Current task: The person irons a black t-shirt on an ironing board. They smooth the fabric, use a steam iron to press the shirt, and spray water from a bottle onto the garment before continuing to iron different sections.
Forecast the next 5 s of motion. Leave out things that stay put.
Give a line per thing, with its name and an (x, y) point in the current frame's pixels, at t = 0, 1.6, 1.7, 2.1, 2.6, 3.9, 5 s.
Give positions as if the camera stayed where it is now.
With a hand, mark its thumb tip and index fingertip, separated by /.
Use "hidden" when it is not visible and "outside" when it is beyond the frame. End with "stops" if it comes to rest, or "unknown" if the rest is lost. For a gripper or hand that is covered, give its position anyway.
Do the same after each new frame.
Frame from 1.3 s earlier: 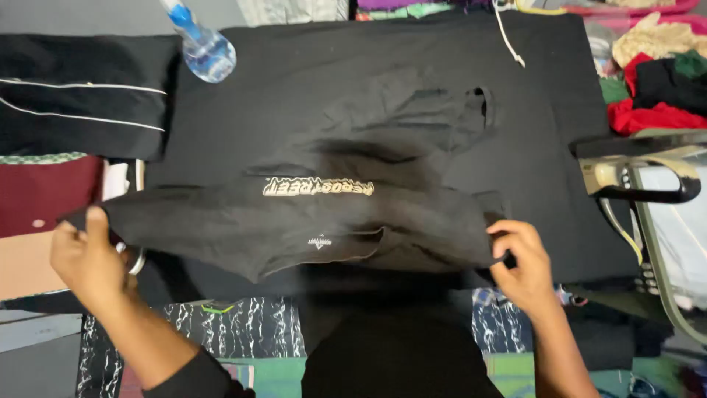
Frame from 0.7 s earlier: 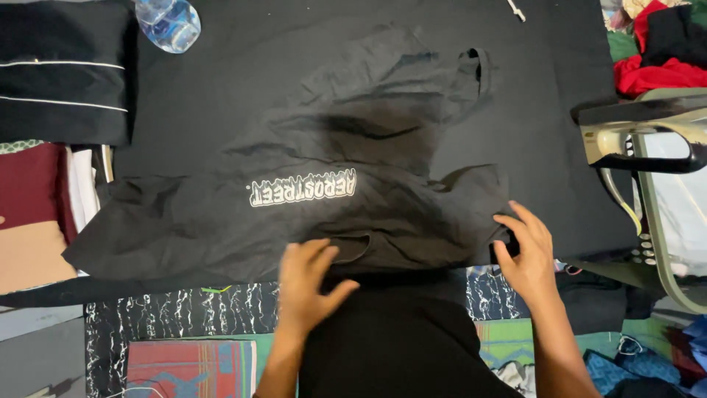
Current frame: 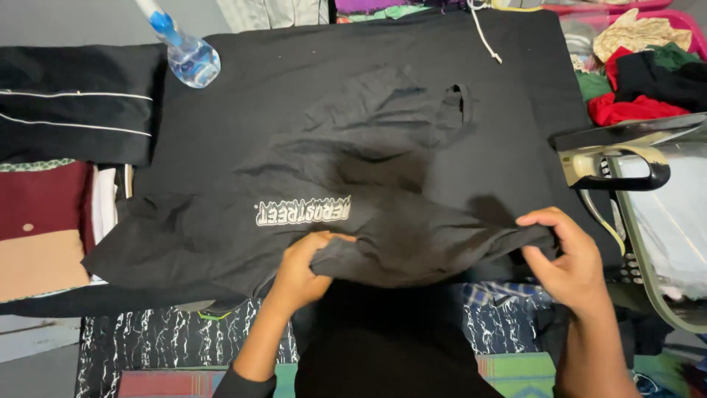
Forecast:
black t-shirt with white logo: (329, 186) outside outside (305, 118) (300, 138) (288, 140) (298, 133)
right hand: (533, 245)/(524, 224) outside (618, 15)/outside (527, 197)/(518, 199) (476, 226)/(496, 212) (498, 233)/(497, 236) (490, 245)/(490, 233)

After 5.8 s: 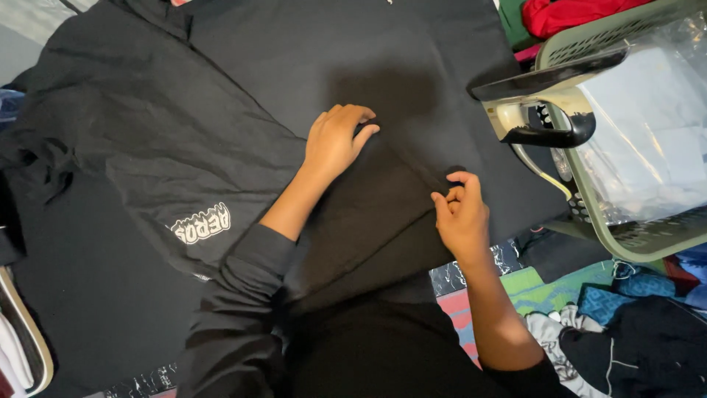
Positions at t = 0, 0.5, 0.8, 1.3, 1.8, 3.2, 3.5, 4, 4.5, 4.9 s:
black t-shirt with white logo: (199, 155) (180, 154) stops
clothes iron with black handle: (539, 108) (539, 108) (539, 108) (539, 108) (539, 108) (509, 87) (412, 165) (385, 171) (378, 155) (373, 155)
left hand: (374, 129)/(371, 118) (333, 156)/(326, 137) (323, 154)/(318, 144) (323, 157)/(317, 140) (347, 258)/(326, 198) (350, 268)/(319, 205) (345, 243)/(317, 189) (341, 208)/(314, 152) (338, 206)/(308, 151) (337, 208)/(306, 149)
right hand: (439, 195)/(450, 182) (435, 187)/(445, 173) (361, 170)/(358, 141) (350, 183)/(355, 132) (371, 195)/(373, 149) (547, 79)/(544, 94) (404, 143)/(428, 132) (371, 153)/(395, 145) (368, 154)/(389, 138) (362, 144)/(387, 135)

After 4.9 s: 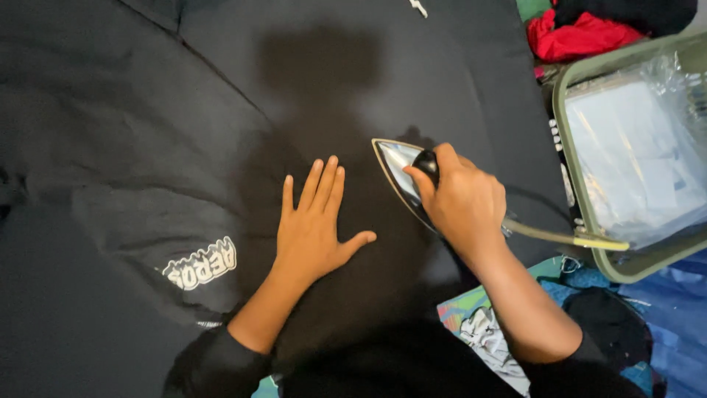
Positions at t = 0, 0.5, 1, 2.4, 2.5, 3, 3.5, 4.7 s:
clothes iron with black handle: (420, 185) (426, 189) (430, 204) (428, 225) (419, 236) (397, 205) (402, 196) (429, 208)
left hand: (374, 239)/(341, 171) (373, 238)/(340, 167) (372, 229)/(340, 163) (366, 251)/(342, 161) (366, 249)/(339, 162) (356, 227)/(329, 157) (355, 237)/(328, 157) (352, 240)/(327, 158)
right hand: (410, 174)/(437, 165) (420, 169)/(449, 168) (427, 181)/(457, 182) (419, 215)/(444, 205) (410, 223)/(435, 212) (391, 185)/(418, 182) (395, 170)/(425, 170) (424, 178)/(455, 180)

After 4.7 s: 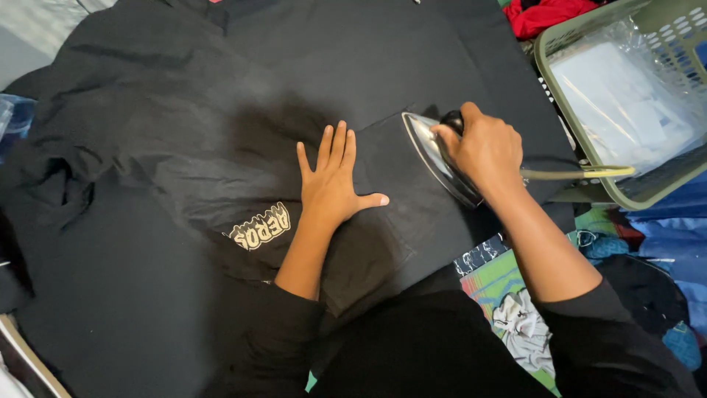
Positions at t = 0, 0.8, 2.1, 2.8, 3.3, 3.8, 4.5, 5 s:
clothes iron with black handle: (447, 157) (421, 163) (441, 174) (420, 187) (417, 195) (422, 213) (421, 209) (437, 185)
left hand: (385, 200)/(351, 133) (387, 205)/(352, 133) (411, 258)/(386, 188) (410, 277)/(382, 213) (411, 276)/(379, 211) (406, 261)/(375, 211) stops
right hand: (438, 131)/(464, 129) (412, 153)/(430, 141) (432, 152)/(455, 147) (411, 175)/(432, 169) (406, 189)/(430, 183) (413, 213)/(437, 204) (413, 203)/(436, 197) (428, 173)/(451, 169)

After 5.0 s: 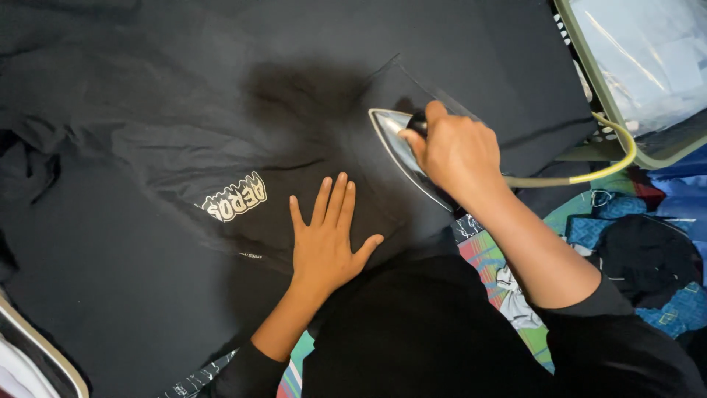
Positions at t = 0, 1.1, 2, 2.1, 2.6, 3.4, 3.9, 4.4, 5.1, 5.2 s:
clothes iron with black handle: (416, 155) (417, 158) (406, 139) (401, 137) (382, 120) (397, 118) (422, 122) (440, 132) (442, 132) (465, 118)
left hand: (381, 239)/(351, 184) (392, 217)/(358, 161) (353, 137)/(331, 91) (351, 136)/(329, 91) (350, 136)/(326, 92) (358, 141)/(324, 88) stops
right hand: (406, 141)/(433, 136) (406, 140)/(431, 132) (399, 124)/(426, 119) (393, 125)/(419, 117) (369, 97)/(397, 89) (386, 87)/(413, 82) (414, 98)/(442, 94) (432, 116)/(458, 108) (435, 108)/(459, 98) (458, 85)/(482, 78)

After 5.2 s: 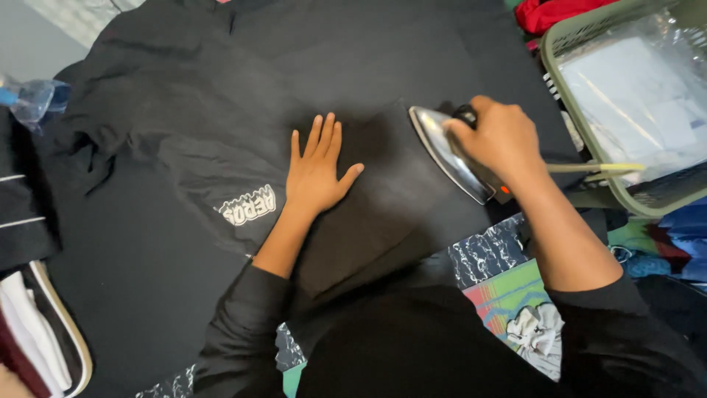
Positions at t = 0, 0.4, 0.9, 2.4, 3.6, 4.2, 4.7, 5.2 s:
clothes iron with black handle: (457, 153) (535, 67) (545, 50) (553, 80) (553, 80) (553, 80) (535, 96) (449, 171)
left hand: (362, 166)/(338, 126) (390, 190)/(374, 149) (430, 223)/(415, 176) (253, 34)/(247, 22) (301, 112)/(293, 97) (384, 258)/(359, 215) (382, 263)/(359, 220) (385, 274)/(354, 224)
right hand: (451, 125)/(473, 121) (558, 39)/(572, 52) (580, 48)/(573, 63) (299, 267)/(283, 270) (335, 367)/(292, 350) (585, 117)/(606, 96) (563, 99)/(571, 108) (425, 191)/(452, 173)

